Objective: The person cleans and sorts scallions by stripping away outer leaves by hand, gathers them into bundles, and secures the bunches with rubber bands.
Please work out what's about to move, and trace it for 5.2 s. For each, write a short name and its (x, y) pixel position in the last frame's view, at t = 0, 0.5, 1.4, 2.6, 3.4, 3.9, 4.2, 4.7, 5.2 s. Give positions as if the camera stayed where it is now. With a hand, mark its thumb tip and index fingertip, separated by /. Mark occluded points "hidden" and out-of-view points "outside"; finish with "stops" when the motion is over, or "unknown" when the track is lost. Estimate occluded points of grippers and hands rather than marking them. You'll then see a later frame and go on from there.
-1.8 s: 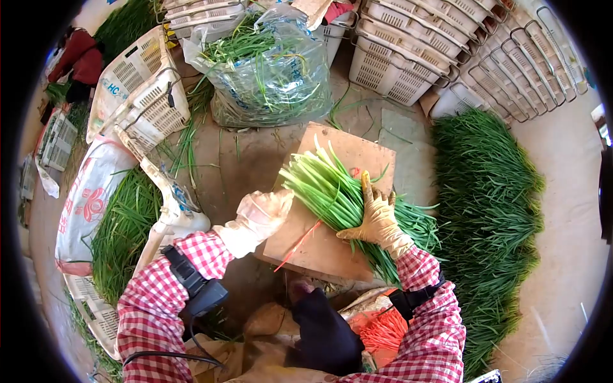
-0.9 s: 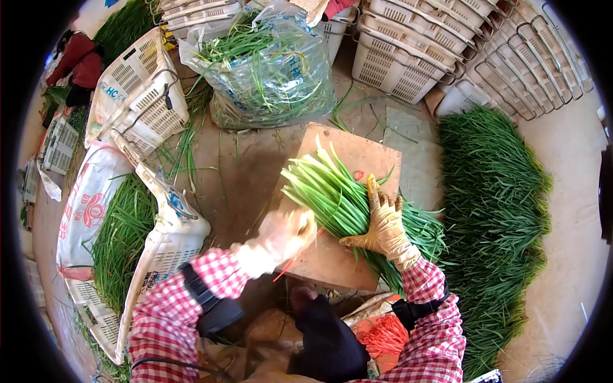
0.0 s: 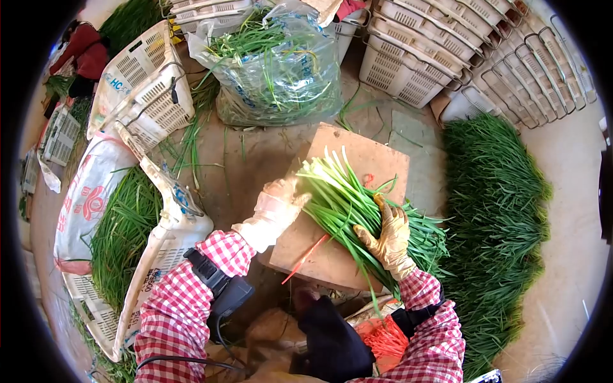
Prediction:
left hand: (303, 195)/(300, 183) (314, 192)/(312, 175) (306, 189)/(310, 186) (329, 242)/(376, 194) (307, 225)/(316, 200) (289, 203)/(278, 178) (293, 196)/(292, 195) (294, 191)/(288, 192) (240, 149)/(234, 151)
right hand: (355, 230)/(380, 195) (357, 229)/(380, 196) (357, 230)/(378, 198) (349, 240)/(374, 207) (346, 248)/(375, 191) (344, 249)/(369, 194) (345, 250)/(366, 199) stops

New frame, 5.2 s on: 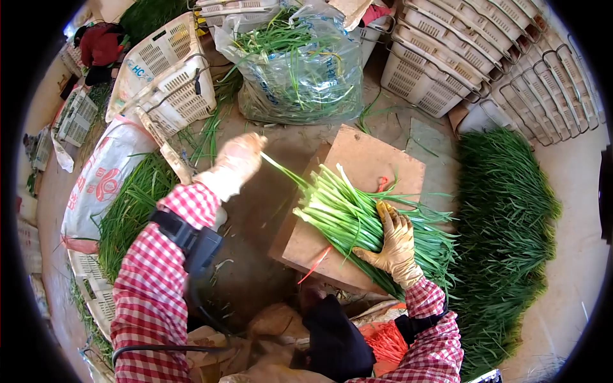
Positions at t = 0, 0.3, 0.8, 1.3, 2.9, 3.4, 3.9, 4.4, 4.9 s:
single scallion stalk: (292, 175) (227, 155) hidden hidden hidden hidden hidden hidden hidden
white sack-lined crate of scallions: (136, 213) (136, 213) (136, 213) (136, 213) (151, 227) (125, 246) (120, 244) (117, 251) (110, 249)
bunch of untrimmed scallions: hidden hidden hidden hidden hidden hidden hidden (127, 276) (80, 238)
left hand: (263, 144)/(257, 145) (134, 129)/(136, 122) unknown
right hand: (357, 250)/(384, 203) (358, 251)/(386, 203) (358, 261)/(391, 204) (329, 270)/(365, 205) (79, 144)/(79, 118) (103, 252)/(98, 238) (126, 274)/(104, 250) (134, 282)/(122, 264) (84, 252)/(82, 236)

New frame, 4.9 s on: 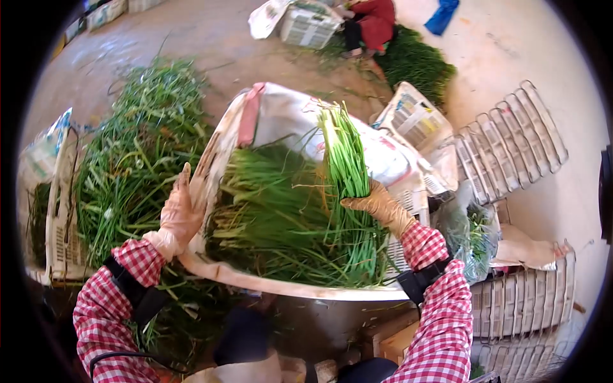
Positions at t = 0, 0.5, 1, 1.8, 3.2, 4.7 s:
white sack-lined crate of scallions: (302, 201) (325, 232) stops
bunch of untrimmed scallions: (351, 187) (407, 176) (524, 308) outside (418, 370) outside
left hand: (203, 199)/(183, 163) (438, 208)/(432, 165) unknown
right hand: (343, 205)/(343, 181) (399, 215)/(395, 167) outside/(393, 365) outside (460, 364)/(459, 361) unknown

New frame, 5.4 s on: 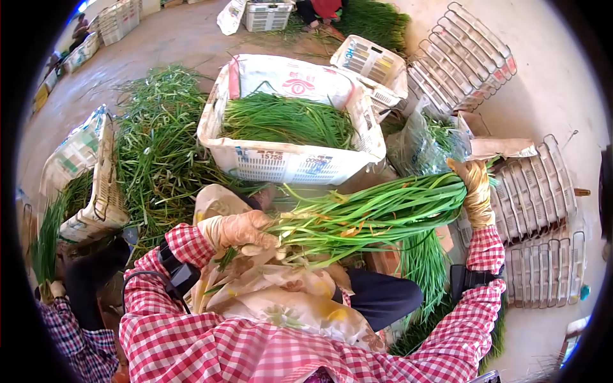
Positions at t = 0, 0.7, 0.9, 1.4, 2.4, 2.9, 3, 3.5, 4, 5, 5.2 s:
bunch of untrimmed scallions: (378, 215) (427, 155) (417, 165) (329, 175) (277, 233) (273, 230) (274, 226) (271, 230) (266, 228) (272, 235) (270, 234)
left hand: (274, 246)/(275, 247) (133, 220)/(128, 204) (179, 195)/(183, 180) (283, 143)/(336, 138) (269, 255)/(280, 254) (260, 253)/(274, 252) (269, 256)/(276, 250) (246, 242)/(260, 242) (241, 230)/(269, 235) (246, 245)/(260, 240) (248, 247)/(260, 241)
right hand: (455, 175)/(451, 159) (446, 150)/(437, 140) (433, 147)/(433, 144) (386, 223)/(395, 188) (348, 203)/(312, 196) (359, 183)/(353, 179) (340, 201)/(339, 195) (289, 274)/(281, 274) (363, 213)/(357, 208) (358, 210)/(353, 204) (369, 194)/(363, 186)

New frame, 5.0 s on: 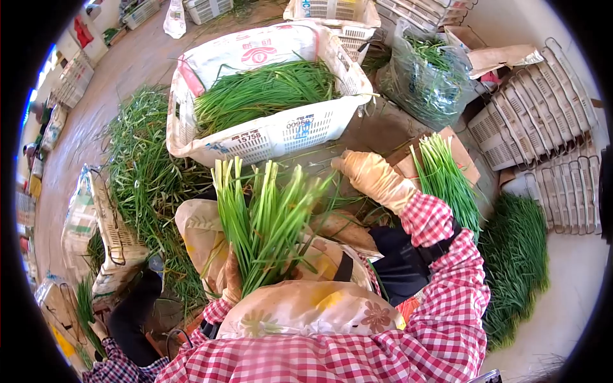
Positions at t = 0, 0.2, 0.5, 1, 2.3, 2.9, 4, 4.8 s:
bunch of untrimmed scallions: (261, 228) (259, 226) (252, 223) (271, 222) (258, 222) (260, 225) (263, 230) (253, 218)
left hand: (235, 248)/(251, 236) (238, 249)/(252, 236) (238, 252)/(250, 237) (259, 269)/(269, 248) (244, 256)/(261, 247) (235, 263)/(254, 251) (229, 269)/(248, 255) (253, 259)/(264, 243)
right hand: (347, 171)/(338, 165) (357, 146)/(348, 140) (344, 160)/(350, 132) (333, 173)/(335, 170) (289, 226)/(291, 188) (306, 172)/(308, 166) (356, 156)/(351, 147) (271, 197)/(270, 187)

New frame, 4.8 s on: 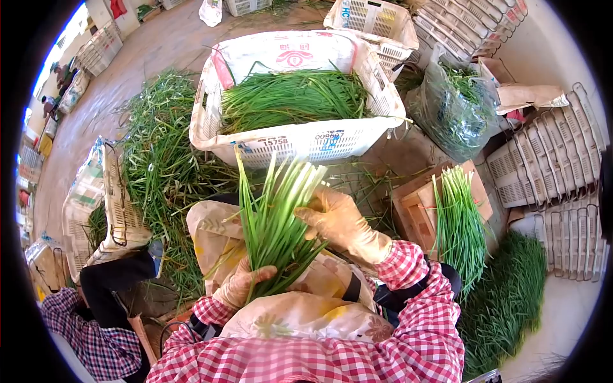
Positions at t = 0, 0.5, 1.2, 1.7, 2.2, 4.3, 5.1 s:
bunch of untrimmed scallions: (276, 230) (286, 238) (272, 238) (288, 245) (285, 241) (268, 232) (304, 238)
left hand: (268, 271)/(281, 255) (263, 262)/(278, 256) (262, 262)/(282, 255) (249, 276)/(274, 267) (260, 265)/(284, 260) (256, 263)/(272, 251) (271, 269)/(287, 261)
right hand: (298, 213)/(298, 201) (401, 130)/(401, 122) (410, 121)/(412, 119) (311, 201)/(313, 206) (373, 149)/(363, 158) (349, 210)/(341, 217) (317, 223)/(304, 230)

